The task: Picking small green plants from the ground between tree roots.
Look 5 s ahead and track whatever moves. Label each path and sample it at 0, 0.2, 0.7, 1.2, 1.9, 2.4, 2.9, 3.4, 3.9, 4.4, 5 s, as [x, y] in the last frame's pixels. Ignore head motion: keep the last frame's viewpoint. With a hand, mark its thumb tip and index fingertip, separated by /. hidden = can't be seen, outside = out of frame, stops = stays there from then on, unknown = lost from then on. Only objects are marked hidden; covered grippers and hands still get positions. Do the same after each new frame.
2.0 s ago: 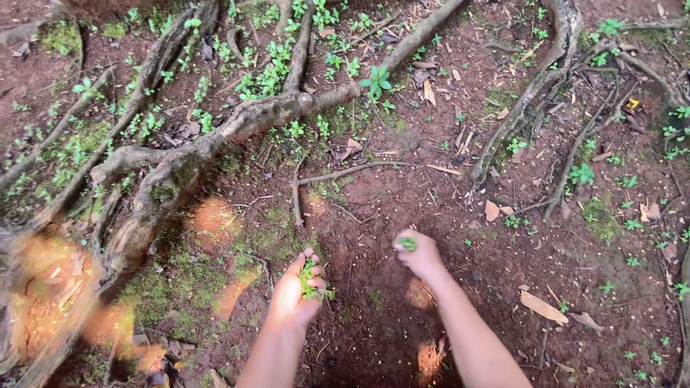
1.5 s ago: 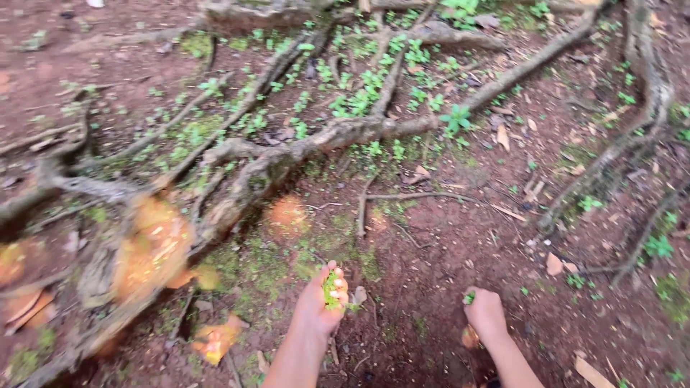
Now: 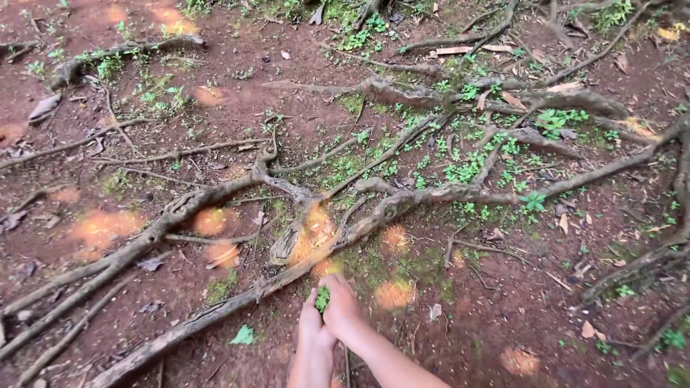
bunch of small light-green plants: [322, 300] [327, 314] [407, 320] [462, 276] [416, 248] [392, 225] [390, 218] [408, 193] [401, 192] [400, 191] [394, 188]
left hand: [315, 290]/[328, 285] [319, 303]/[336, 296] [399, 299]/[413, 295] [441, 273]/[456, 265] [412, 237]/[420, 236] [388, 220]/[393, 218] [388, 216]/[393, 211] [405, 190]/[411, 187] [398, 190]/[402, 187] [396, 189]/[401, 185] [391, 184]/[395, 182]
right hand: [331, 297]/[323, 285] [339, 312]/[329, 299] [424, 323]/[414, 301] [486, 277]/[476, 254] [439, 225]/[434, 211] [429, 223]/[431, 208] [446, 224]/[441, 221] [431, 214]/[435, 209] [439, 206]/[438, 203] stops

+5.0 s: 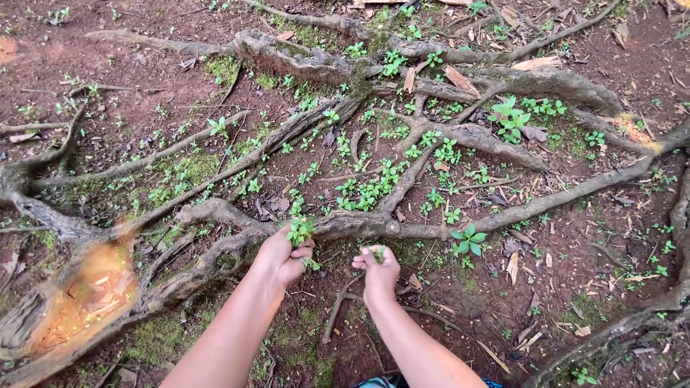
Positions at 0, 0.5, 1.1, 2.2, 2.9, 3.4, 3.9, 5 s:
right hand: [366, 248]/[365, 249] [355, 250]/[351, 248] [367, 245]/[367, 243] [346, 249]/[338, 244] [321, 254]/[314, 249] [348, 270]/[348, 267] [354, 258]/[355, 258] [369, 251]/[369, 245]

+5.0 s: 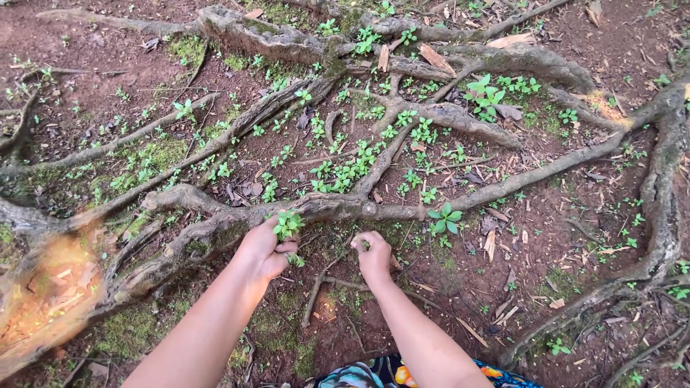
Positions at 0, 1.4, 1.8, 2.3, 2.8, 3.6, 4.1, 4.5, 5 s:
right hand: [355, 244]/[355, 238] [347, 235]/[348, 230] [390, 232]/[390, 225] [404, 224]/[402, 221] [401, 258]/[399, 259] [385, 247]/[390, 243] [423, 235]/[423, 235] [420, 234]/[419, 230] [423, 225]/[429, 220]

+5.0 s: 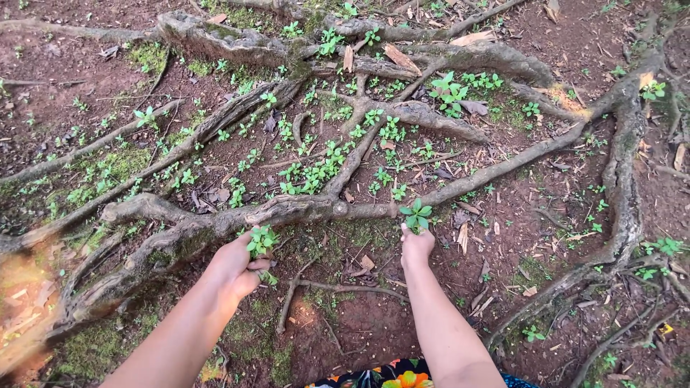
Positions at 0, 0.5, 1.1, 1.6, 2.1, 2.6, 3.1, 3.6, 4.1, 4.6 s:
dark-green broad-leaved seedling: [416, 214] [411, 209] [420, 209] [419, 230] [441, 223] [428, 224] [418, 229] [455, 222] [445, 216] [426, 219]
left hand: [254, 234]/[264, 233] [250, 237]/[260, 232] [250, 239]/[259, 231] [253, 236]/[261, 230] [260, 230]/[271, 224] [248, 237]/[259, 231] [249, 239]/[259, 232] [244, 240]/[256, 233] [244, 242]/[257, 238] [246, 248]/[259, 242]
right hand: [402, 226]/[407, 221] [404, 215]/[408, 209] [411, 214]/[411, 205] [412, 232]/[411, 226] [423, 220]/[432, 223] [410, 229]/[415, 221] [400, 238]/[402, 225] [436, 225]/[441, 214] [430, 220]/[434, 211] [424, 229]/[422, 216]

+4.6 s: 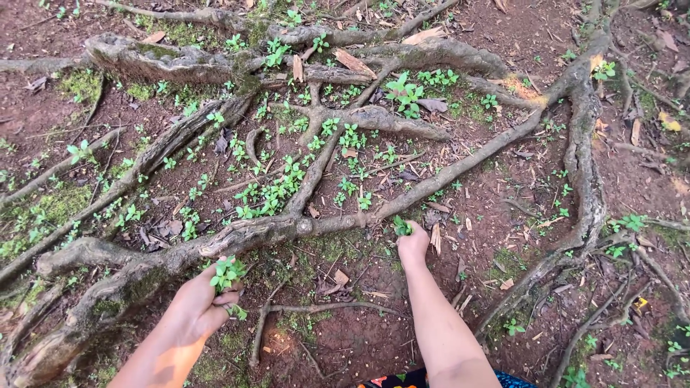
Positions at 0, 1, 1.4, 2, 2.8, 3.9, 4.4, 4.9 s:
bunch of small light-green plants: [227, 273] [235, 285] [234, 289] [233, 290] [236, 285] [240, 272] [241, 270] [212, 264]
dark-green broad-leaved seedling: [401, 226] [371, 199] [358, 208] [377, 194] [371, 195] [327, 205] [308, 223] [300, 233]
left hand: [219, 271]/[232, 263] [225, 282]/[237, 274] [226, 284]/[237, 278] [226, 280]/[238, 279] [226, 281]/[239, 271] [228, 267]/[241, 259] [230, 263]/[241, 259] [205, 258]/[215, 251]
right hand: [405, 234]/[402, 221] [369, 201]/[365, 191] [361, 215]/[352, 203] [371, 202]/[372, 191] [364, 198]/[362, 191] [322, 207]/[318, 202] [322, 223]/[300, 220] [311, 231]/[294, 230]

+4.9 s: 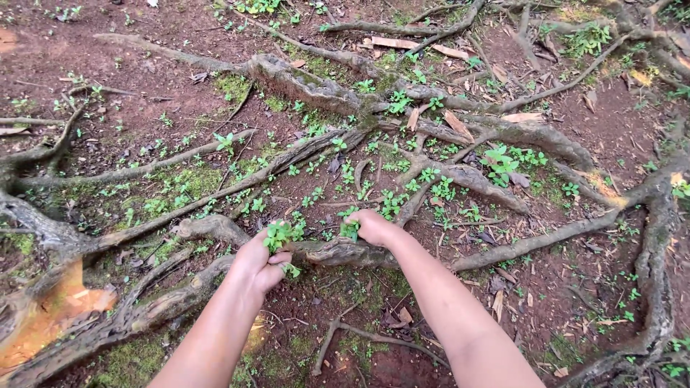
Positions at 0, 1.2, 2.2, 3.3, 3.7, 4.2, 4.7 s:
dark-green broad-leaved seedling: [349, 230] [358, 213] [370, 202] [373, 209] [376, 209] [397, 198] [368, 215]
right hand: [360, 230]/[344, 225] [363, 218]/[353, 209] [374, 210]/[361, 199] [374, 216]/[366, 203] [378, 216]/[370, 210] [389, 206]/[388, 192] [380, 215]/[367, 206]

